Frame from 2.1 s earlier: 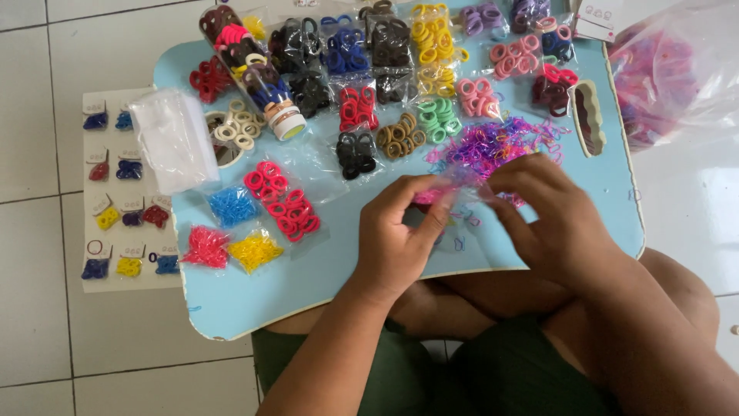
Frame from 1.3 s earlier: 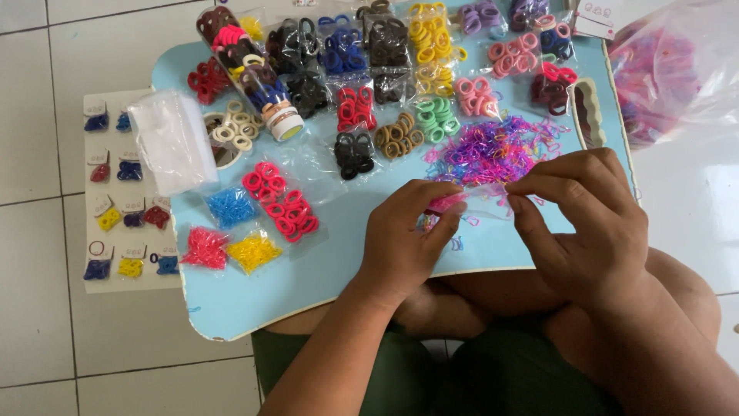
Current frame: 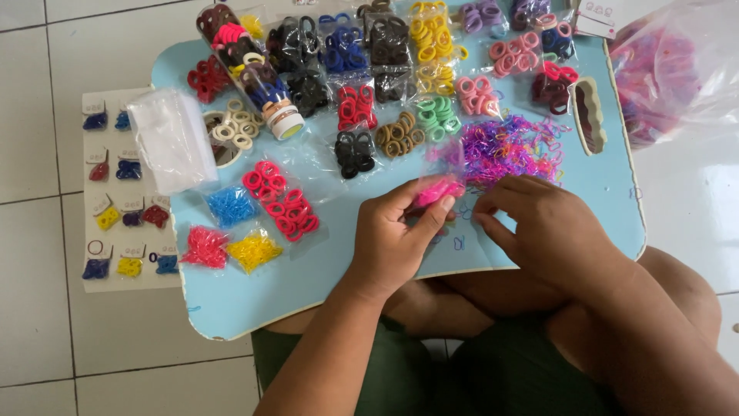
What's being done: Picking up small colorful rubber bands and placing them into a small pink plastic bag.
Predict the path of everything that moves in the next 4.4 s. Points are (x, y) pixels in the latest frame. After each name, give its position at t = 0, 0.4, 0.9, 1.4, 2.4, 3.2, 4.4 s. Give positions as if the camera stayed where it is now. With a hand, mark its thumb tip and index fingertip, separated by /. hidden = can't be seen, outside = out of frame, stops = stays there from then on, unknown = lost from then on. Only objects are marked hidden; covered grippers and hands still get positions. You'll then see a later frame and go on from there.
small clear bag of pink rubber bands: (439, 187) (439, 181) (473, 201) (463, 193) (460, 191) (431, 179) (429, 179)
left hand: (449, 202)/(454, 186) (451, 203)/(451, 178) (458, 217)/(470, 187) (454, 208)/(463, 184) (454, 205)/(457, 184) (441, 195)/(443, 180) (442, 196)/(441, 175)
right hand: (479, 217)/(481, 213) (493, 205)/(485, 207) (535, 189)/(534, 185) (547, 174)/(543, 172) (517, 181)/(516, 181) (462, 202)/(459, 188) (452, 203)/(453, 196)

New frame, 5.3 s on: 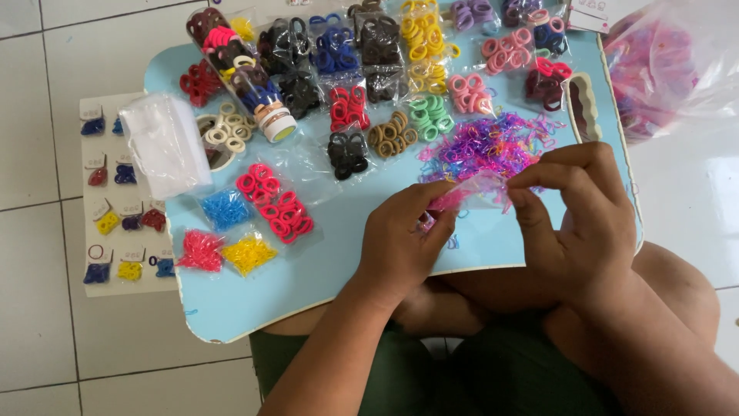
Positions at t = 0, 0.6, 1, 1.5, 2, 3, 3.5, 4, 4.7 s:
small clear bag of pink rubber bands: (462, 193) (414, 176) (416, 178) (422, 178) (439, 185) (458, 191) (464, 198) (447, 184) (440, 182)
left hand: (453, 207)/(455, 188) (428, 190)/(425, 175) (428, 192)/(427, 178) (432, 193)/(432, 179) (443, 200)/(439, 179) (450, 206)/(450, 189) (454, 212)/(455, 189) (446, 204)/(441, 179) (443, 201)/(436, 181)
right hand: (517, 183)/(517, 178) (436, 238)/(433, 227) (450, 217)/(450, 212) (469, 208)/(463, 202) (487, 183)/(480, 183) (521, 171)/(517, 175) (513, 190)/(509, 185) (444, 348)/(448, 353) (435, 291)/(423, 268)

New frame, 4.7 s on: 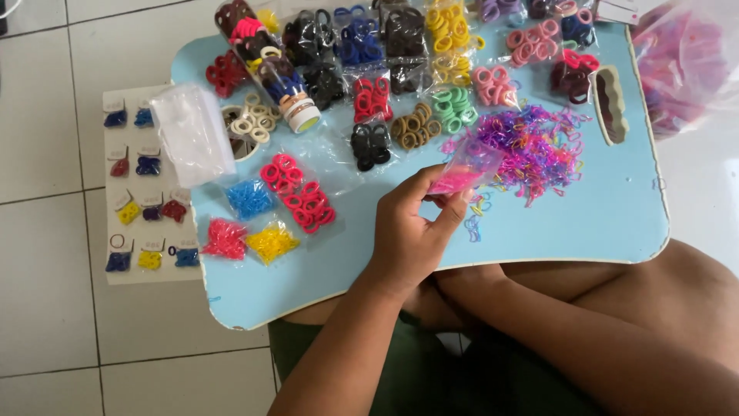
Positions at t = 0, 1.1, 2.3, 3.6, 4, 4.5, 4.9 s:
small clear bag of pink rubber bands: (464, 173) (473, 185) (452, 173) (433, 169) (429, 168) (421, 167) (422, 166)
left hand: (466, 192)/(460, 172) (474, 199)/(470, 176) (460, 188)/(458, 170) (447, 182)/(448, 169) (445, 179)/(444, 166) (438, 178)/(435, 163) (439, 177)/(437, 164)
right hand: (450, 285)/(438, 263) (578, 169)/(577, 161) (492, 187)/(491, 192) (493, 236)/(499, 221) (463, 222)/(449, 195) (454, 225)/(440, 203) (482, 221)/(471, 202)

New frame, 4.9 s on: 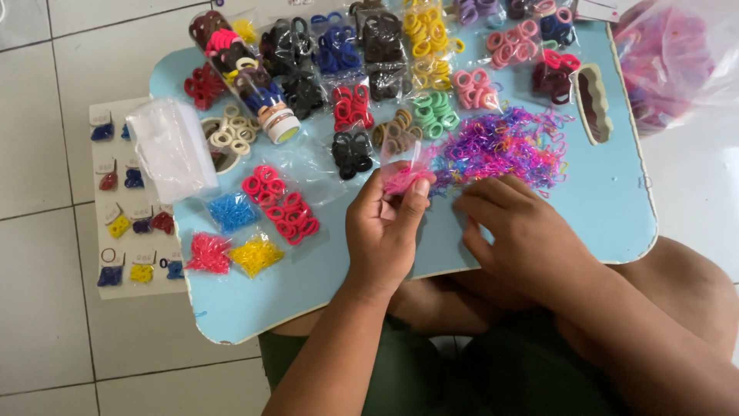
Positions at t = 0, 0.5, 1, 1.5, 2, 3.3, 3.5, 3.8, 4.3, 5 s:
small clump of pink and purple rubber bands: hidden hidden hidden hidden hidden (538, 137) (520, 158) (441, 241) (443, 236) (443, 234)
right hand: (469, 226)/(457, 206) (535, 158)/(545, 147) (526, 142)/(529, 134) (553, 130)/(555, 132) (551, 137)/(550, 126) (545, 136)/(543, 135) (523, 157)/(521, 155) (446, 243)/(443, 238) (456, 247)/(451, 231) (466, 226)/(462, 223)

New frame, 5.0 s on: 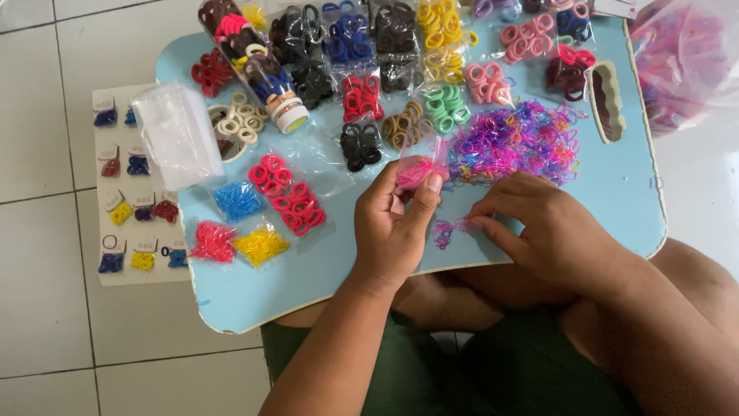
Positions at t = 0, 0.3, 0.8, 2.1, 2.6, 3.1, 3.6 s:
right hand: (475, 222)/(470, 219) (476, 223)/(473, 219) (474, 235)/(473, 224) (477, 219)/(478, 216) (487, 227)/(486, 228) (486, 237)/(488, 229) (489, 218)/(485, 212)

